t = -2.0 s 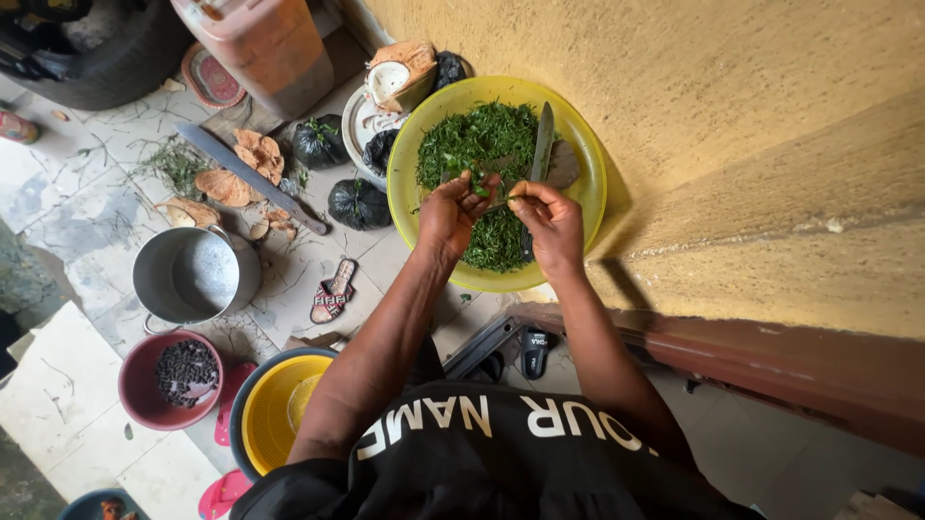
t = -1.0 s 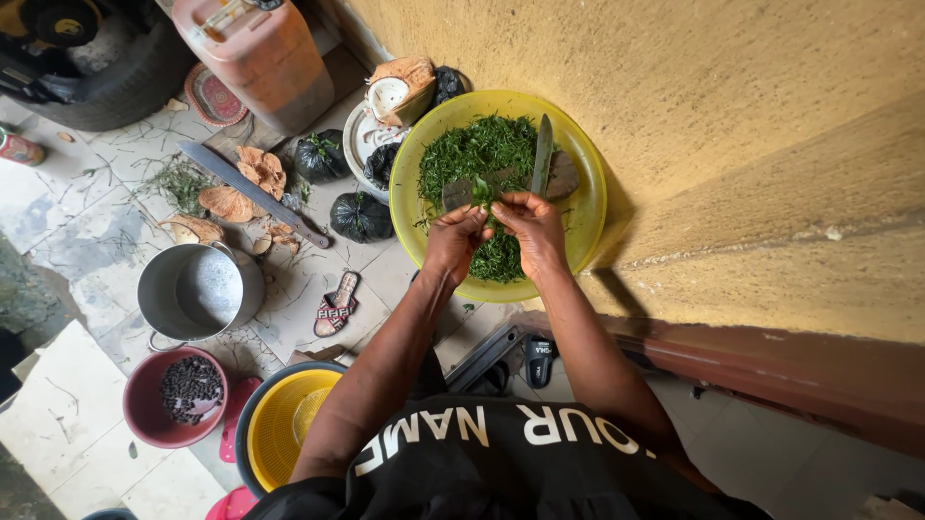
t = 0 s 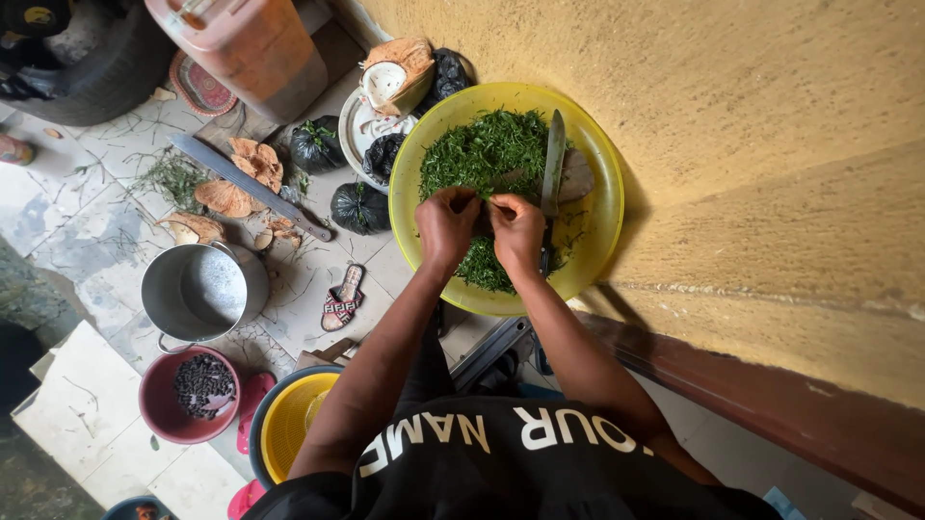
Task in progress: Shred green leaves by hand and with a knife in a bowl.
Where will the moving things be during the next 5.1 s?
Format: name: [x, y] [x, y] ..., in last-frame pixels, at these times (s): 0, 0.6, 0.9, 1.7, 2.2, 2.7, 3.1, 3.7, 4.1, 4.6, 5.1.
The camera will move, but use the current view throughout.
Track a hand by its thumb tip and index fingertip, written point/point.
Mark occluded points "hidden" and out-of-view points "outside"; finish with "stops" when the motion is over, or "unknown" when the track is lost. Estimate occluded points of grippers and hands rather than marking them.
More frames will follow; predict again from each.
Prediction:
black-handled kitchen knife: [551, 185] [551, 187] [547, 189] [483, 142] [471, 144] [502, 194] [491, 212] [483, 218] stops
left hand: [476, 200]/[470, 193] [467, 198]/[474, 192] [468, 203]/[474, 195] [468, 205]/[474, 198] [475, 215]/[476, 196] [466, 199]/[468, 196] [461, 197]/[466, 191] [455, 202]/[465, 192] stops
right hand: [488, 205]/[488, 197] [528, 229]/[546, 216] [526, 252]/[554, 234] [488, 197]/[489, 193] [483, 196]/[487, 191] [508, 230]/[521, 229] [499, 243]/[506, 234] [500, 266]/[508, 237] [497, 249]/[500, 238] [502, 254]/[505, 241] [499, 259]/[501, 244]

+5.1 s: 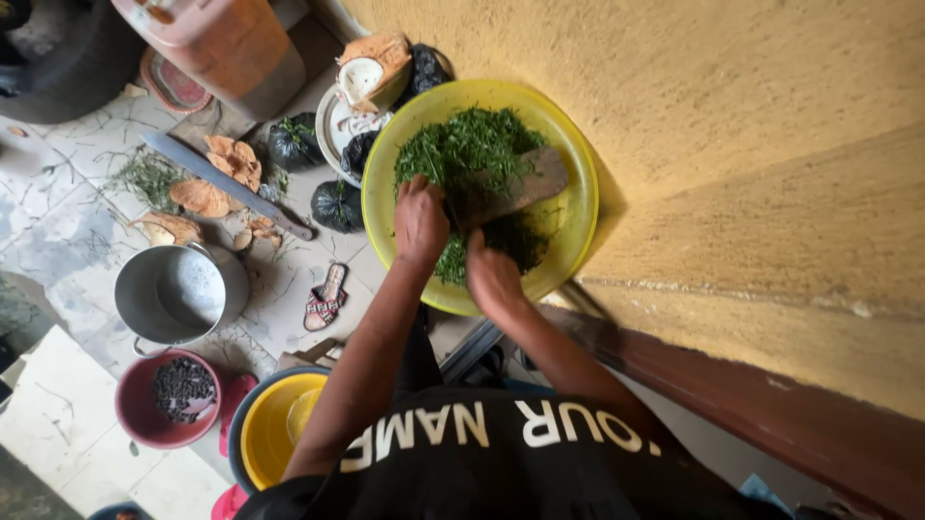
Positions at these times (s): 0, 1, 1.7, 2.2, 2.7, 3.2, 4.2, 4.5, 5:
black-handled kitchen knife: [458, 224] [461, 229] [462, 231] [459, 219] [465, 242] [457, 229] [452, 228] [464, 212] [496, 205]
left hand: [430, 206]/[440, 196] [430, 209]/[439, 200] [428, 208]/[437, 199] [430, 211]/[436, 203] [429, 215]/[435, 204] [427, 215]/[433, 203] [421, 212]/[429, 202] [414, 190]/[410, 185] [417, 189]/[427, 171]
right hand: [482, 263]/[484, 247] [483, 269]/[487, 243] [484, 270]/[488, 243] [484, 256]/[485, 239] [474, 271]/[487, 252] [478, 258]/[481, 242] [476, 261]/[477, 249] [479, 262]/[496, 260] [501, 258]/[520, 241]

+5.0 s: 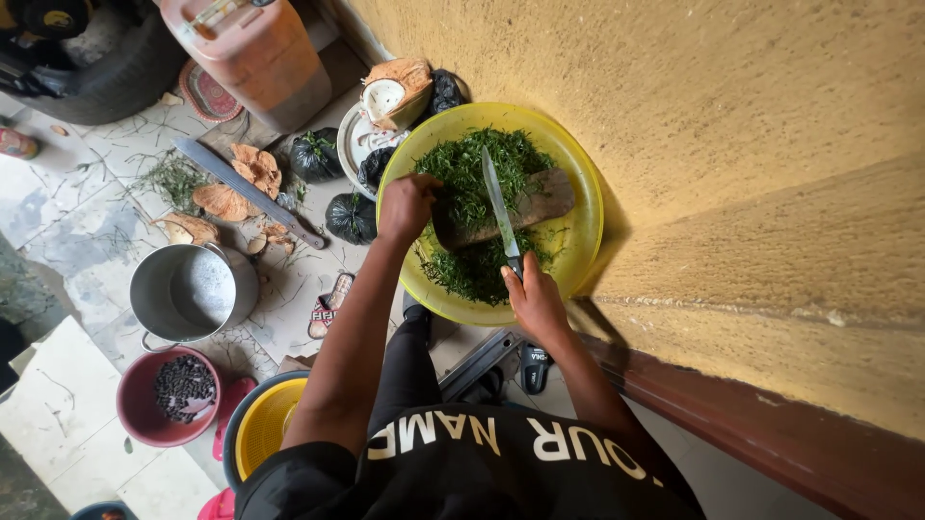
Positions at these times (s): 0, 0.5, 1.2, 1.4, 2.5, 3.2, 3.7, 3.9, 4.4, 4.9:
black-handled kitchen knife: [502, 218] [504, 213] [497, 211] [481, 218] [481, 215] [470, 244] [462, 244] [476, 217] [466, 221] [484, 234]
left hand: [429, 199]/[439, 183] [423, 183]/[421, 179] [430, 188]/[433, 184] [443, 218]/[443, 209] [445, 214]/[442, 205] [434, 226]/[437, 217] [427, 223]/[430, 217] [429, 215]/[432, 216] [432, 231]/[417, 188] [431, 225]/[423, 222]
right hand: [503, 268]/[522, 254] [502, 265]/[517, 264] [496, 263]/[509, 265] [485, 266]/[501, 269] [487, 268]/[504, 270] [483, 273]/[488, 267] [470, 268]/[475, 267] [482, 265]/[494, 260] [471, 260]/[479, 258] [476, 275]/[493, 273]

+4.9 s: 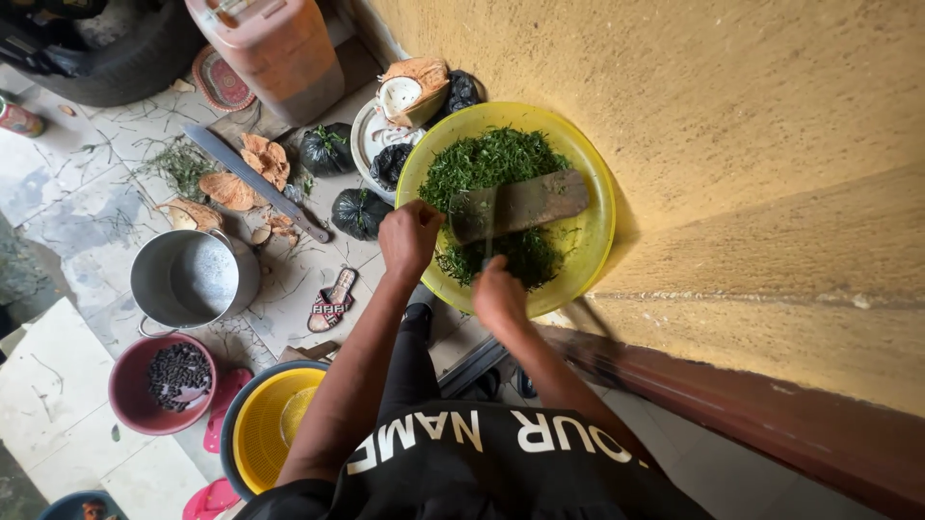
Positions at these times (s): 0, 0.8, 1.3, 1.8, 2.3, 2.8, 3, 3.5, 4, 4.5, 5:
black-handled kitchen knife: [490, 231] [507, 221] [477, 250] [489, 216] [491, 225] [497, 232] [476, 238] [560, 221] [591, 260] [528, 271] [529, 256]
wooden cutting block: [519, 204] [519, 204] [519, 204] [519, 204] [519, 204] [519, 204] [519, 204] [517, 191] [530, 186] [498, 182] [501, 187]
left hand: [439, 218]/[432, 215] [412, 190]/[419, 191] [443, 215]/[447, 212] [450, 208]/[444, 188] [481, 206]/[485, 214] [447, 199]/[450, 196] [437, 197]/[467, 213] [522, 196]/[512, 162] [562, 185]/[557, 115] [514, 183]/[479, 122] [504, 206]/[507, 139]
right hand: [480, 271]/[497, 270] [494, 270]/[509, 273] [487, 287]/[495, 284] [498, 260]/[512, 257] [516, 247]/[497, 277] [504, 278]/[514, 282] [487, 280]/[494, 279] [545, 269]/[557, 272] [568, 299]/[565, 300] [558, 327]/[569, 320] [562, 295]/[575, 288]

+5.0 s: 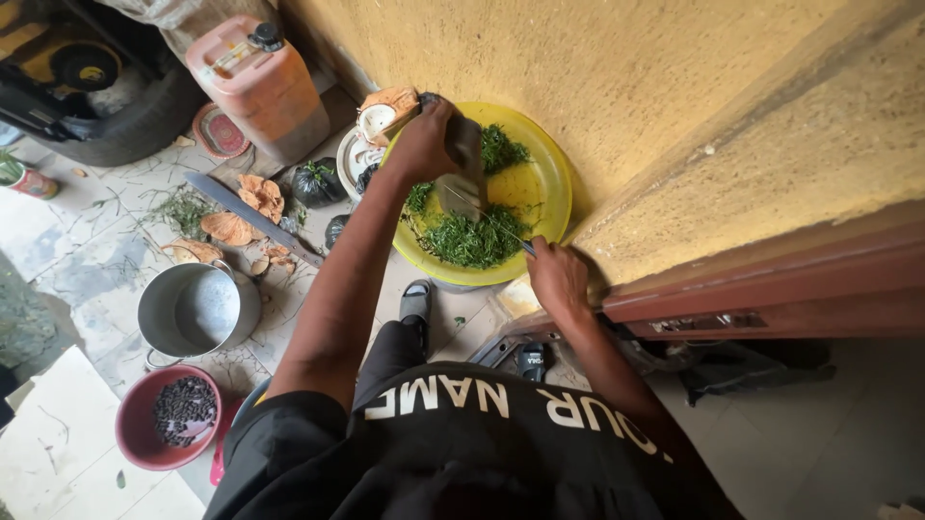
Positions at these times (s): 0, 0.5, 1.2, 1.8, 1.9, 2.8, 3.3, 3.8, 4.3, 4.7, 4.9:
black-handled kitchen knife: [493, 224] [469, 208] [471, 201] [519, 191] [503, 195] [512, 194] [401, 193] [337, 207] [340, 215] stops
wooden cutting block: [460, 162] [434, 137] [410, 189] [447, 193] [443, 195] [429, 198] [414, 208] [361, 211] [366, 223] stops
pile of shredded green leaves: [468, 221] [468, 221] [468, 221] [468, 221] [468, 221] [468, 221] [468, 221] [468, 221] [445, 218] stops
left hand: [461, 173]/[456, 114] [423, 129]/[378, 130] [396, 184]/[356, 176] [386, 216]/[409, 207] [396, 217]/[415, 209] [426, 243]/[414, 213] [415, 208]/[403, 210] [363, 211]/[359, 210] [364, 219]/[362, 220] stops
right hand: [526, 256]/[537, 249] [470, 251]/[470, 251] [476, 244]/[478, 248] [509, 223]/[506, 235] [500, 231]/[498, 233] [510, 228]/[519, 238] [422, 241]/[434, 217] [521, 165]/[531, 177] [437, 189]/[447, 168] [468, 154]/[474, 156] [426, 170]/[428, 172]

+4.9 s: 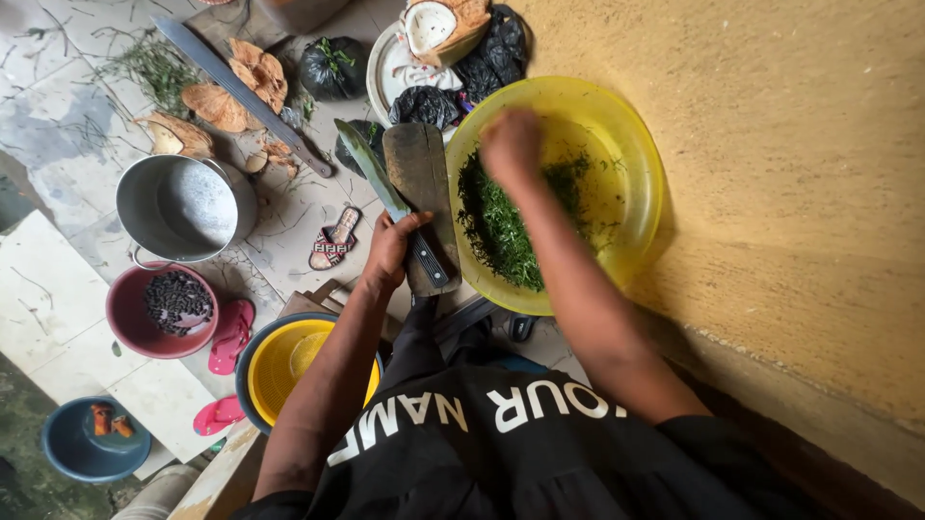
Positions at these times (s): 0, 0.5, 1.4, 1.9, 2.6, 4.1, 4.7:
pile of shredded green leaves: [513, 220] [533, 220] [522, 231] [530, 235] [530, 235] [513, 243] [513, 247]
right hand: [493, 132]/[494, 134] [542, 250]/[555, 239] [540, 258]/[547, 223] [596, 187]/[592, 189] [582, 203]/[584, 200] [538, 186]/[531, 194] [576, 238]/[599, 205]

